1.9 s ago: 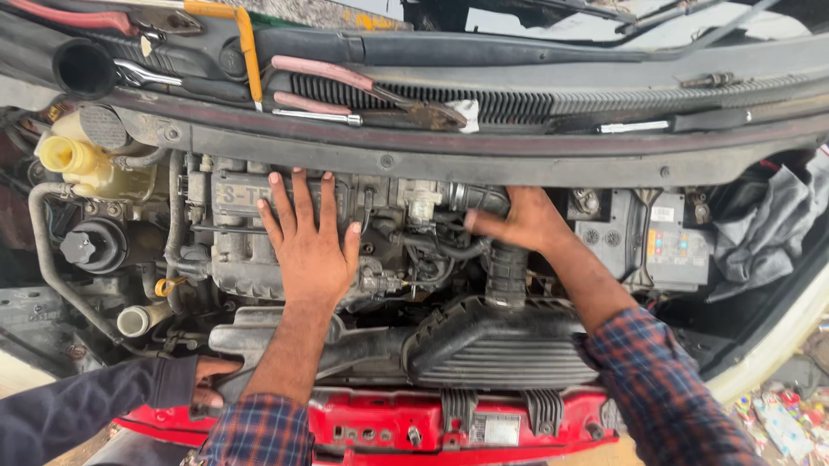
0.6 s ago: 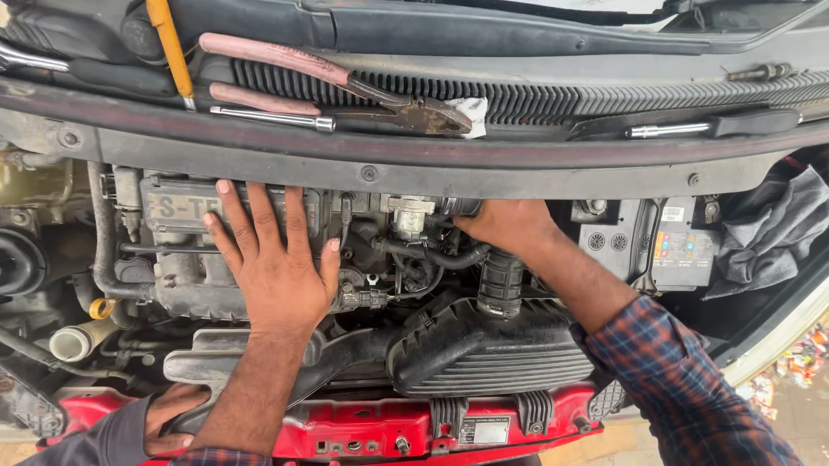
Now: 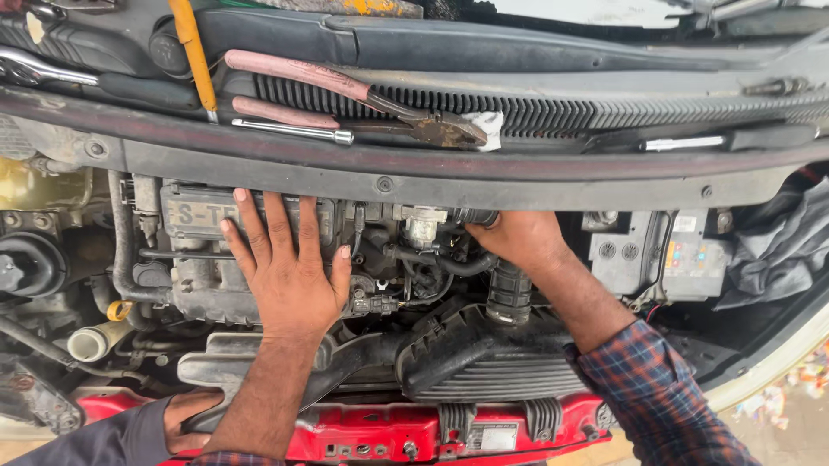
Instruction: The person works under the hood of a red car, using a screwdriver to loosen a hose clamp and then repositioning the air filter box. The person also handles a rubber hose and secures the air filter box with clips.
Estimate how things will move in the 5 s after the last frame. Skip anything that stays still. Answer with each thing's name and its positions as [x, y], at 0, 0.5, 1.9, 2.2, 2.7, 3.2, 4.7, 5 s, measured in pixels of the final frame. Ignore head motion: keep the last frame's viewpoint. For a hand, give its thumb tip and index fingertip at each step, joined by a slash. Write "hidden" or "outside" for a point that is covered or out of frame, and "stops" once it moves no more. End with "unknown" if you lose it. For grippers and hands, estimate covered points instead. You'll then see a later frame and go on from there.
ribbed black rubber intake hose: [510, 272] [504, 281] [520, 251] [512, 247] [507, 279] [518, 249] [511, 272] [514, 271]
right hand: [466, 226]/[472, 185] [469, 230]/[479, 186] [513, 184]/[507, 170] [499, 189]/[502, 163] [464, 229]/[478, 183] [474, 230]/[478, 189] [453, 215]/[470, 171] [448, 221]/[465, 164]

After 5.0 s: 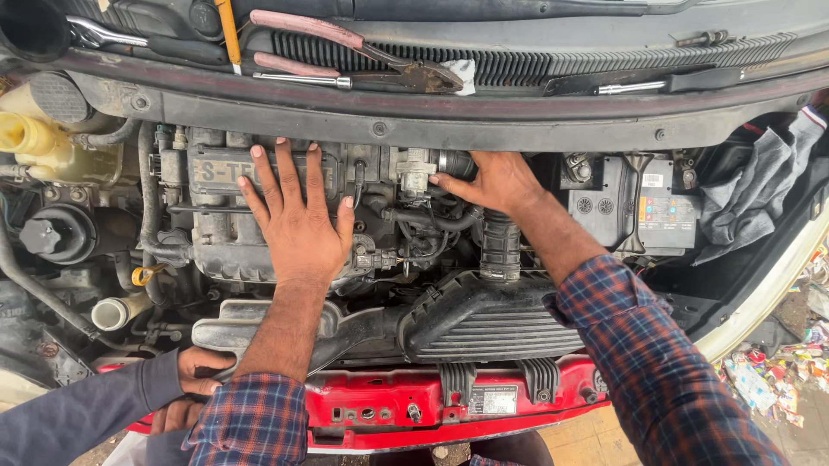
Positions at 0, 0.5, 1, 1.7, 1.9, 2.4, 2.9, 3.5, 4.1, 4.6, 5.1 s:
ribbed black rubber intake hose: [500, 225] [503, 219] [498, 221] [502, 214] [501, 202] [503, 210] [502, 188] [497, 177] [500, 170] [498, 169] [486, 185]
thin black breather hose: [453, 224] [453, 224] [453, 224] [453, 224] [453, 224] [453, 224] [453, 224] [453, 224] hidden hidden [443, 206]
left hand: [348, 197]/[311, 147] [347, 196]/[312, 147] [351, 196]/[311, 145] [353, 199]/[317, 150] [353, 198]/[314, 147] [354, 197]/[313, 144] [352, 193]/[313, 145] [485, 219]/[472, 191] [484, 198]/[475, 169] [460, 208]/[468, 169] [465, 213]/[449, 201]
right hand: [437, 182]/[449, 130] [446, 198]/[458, 127] [449, 186]/[454, 133] [457, 201]/[480, 173] [459, 192]/[473, 171] [456, 195]/[470, 144] [504, 141]/[503, 124] [501, 208]/[529, 159] [504, 193]/[516, 155] [503, 192]/[515, 153] [481, 148]/[480, 137]

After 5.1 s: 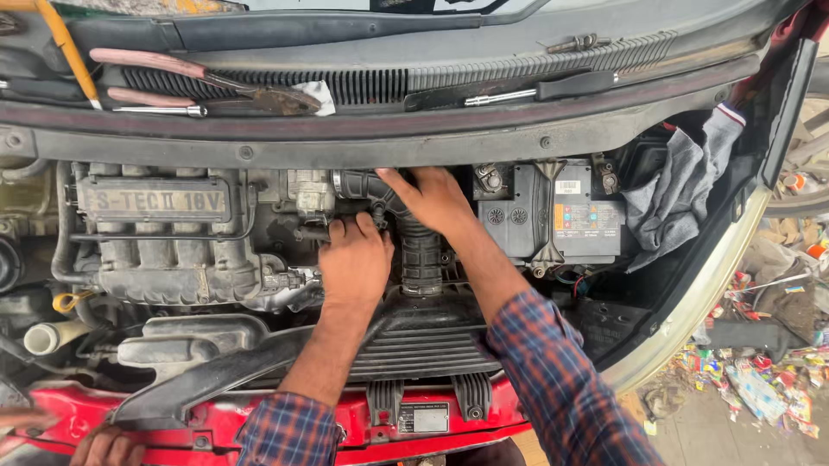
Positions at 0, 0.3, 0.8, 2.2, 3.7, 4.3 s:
ribbed black rubber intake hose: [399, 207] [397, 205] [401, 210] [415, 213] [417, 212] [368, 205]
thin black breather hose: [356, 230] [340, 217] [338, 217] [362, 225] stops
left hand: [383, 236]/[362, 226] [358, 221]/[357, 221] [363, 217]/[359, 219] [328, 220]/[300, 170] [338, 189]/[326, 138] [334, 198]/[316, 139]
right hand: [384, 172]/[394, 159] [370, 162]/[391, 140] [371, 167]/[390, 154] [344, 192]/[356, 141] [380, 155]/[388, 143] [341, 174]/[355, 158]

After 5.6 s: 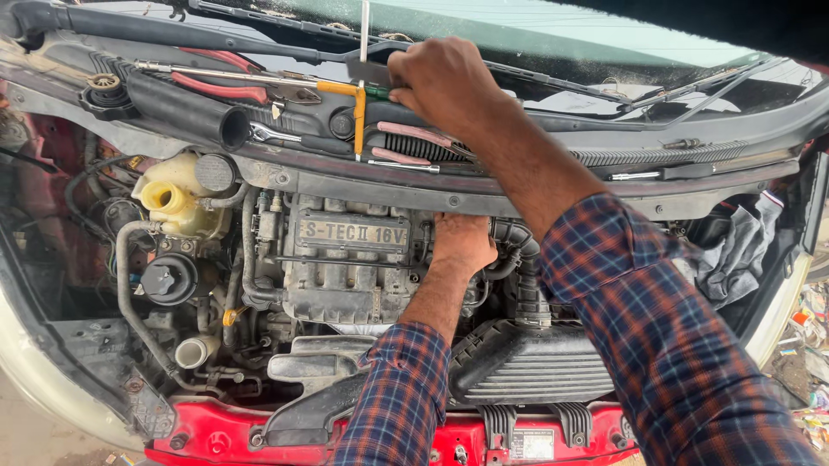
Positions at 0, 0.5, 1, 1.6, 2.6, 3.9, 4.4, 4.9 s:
green-handled screwdriver: [377, 92] [377, 92] [393, 94] [399, 86] hidden [516, 270] [507, 270] [508, 273]
flat rusty metal blade: [373, 71] [411, 49] [466, 101] stops
right hand: [391, 97]/[404, 82] [410, 96]/[414, 78] [422, 100]/[448, 84] [408, 102]/[420, 73] [457, 72]/[458, 65] [502, 273]/[511, 252] [493, 268]/[503, 251] [494, 270]/[507, 255]

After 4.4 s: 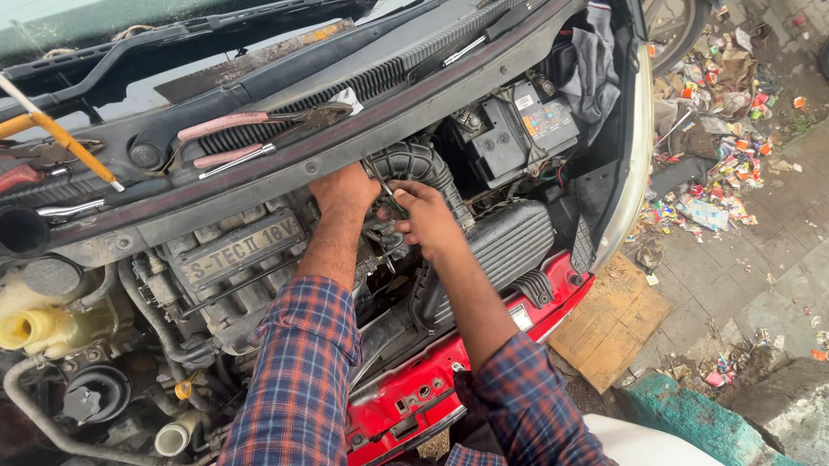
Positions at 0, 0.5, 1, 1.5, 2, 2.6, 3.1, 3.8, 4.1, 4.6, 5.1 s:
left hand: [384, 179]/[345, 137] [380, 179]/[345, 141] [375, 159]/[348, 143] [380, 167]/[352, 145] [383, 170]/[349, 147] [378, 167]/[347, 139] [384, 165]/[341, 139] [379, 157]/[344, 137] [377, 160]/[348, 144] [377, 154]/[348, 140] [381, 174]/[347, 134]
right hand: [390, 203]/[390, 183] [391, 205]/[393, 184] [404, 218]/[390, 178] [395, 217]/[394, 178] [394, 193]/[391, 190] [398, 212]/[393, 180] [400, 213]/[395, 180] [382, 200]/[386, 190] [390, 206]/[389, 186] [390, 219]/[386, 188] [405, 218]/[398, 178]

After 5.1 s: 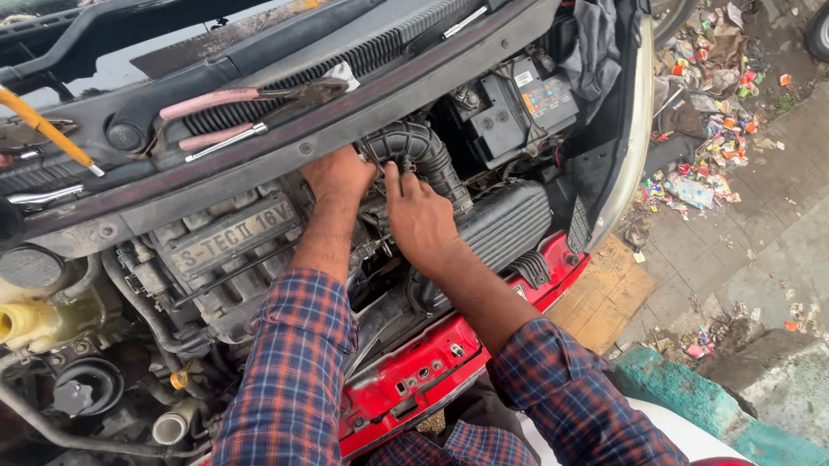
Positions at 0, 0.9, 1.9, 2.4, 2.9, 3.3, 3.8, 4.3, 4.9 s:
green-handled screwdriver: [386, 171] [387, 175] [383, 185] [392, 193] [396, 202] [397, 204] [383, 187] [381, 192] [394, 201]
left hand: [376, 158]/[339, 116] [376, 169]/[337, 125] [372, 166]/[334, 124] [366, 169]/[331, 124] [362, 174]/[327, 125] [363, 179]/[330, 131] [361, 174]/[327, 124] [359, 171]/[328, 129] [356, 177]/[324, 131]
right hand: [401, 206]/[394, 164] [404, 212]/[396, 174] [391, 203]/[387, 175] [396, 206]/[395, 181] [395, 208]/[400, 187] [398, 197]/[403, 175] [389, 212]/[390, 189] [387, 214]/[387, 190] [390, 190]/[381, 190]

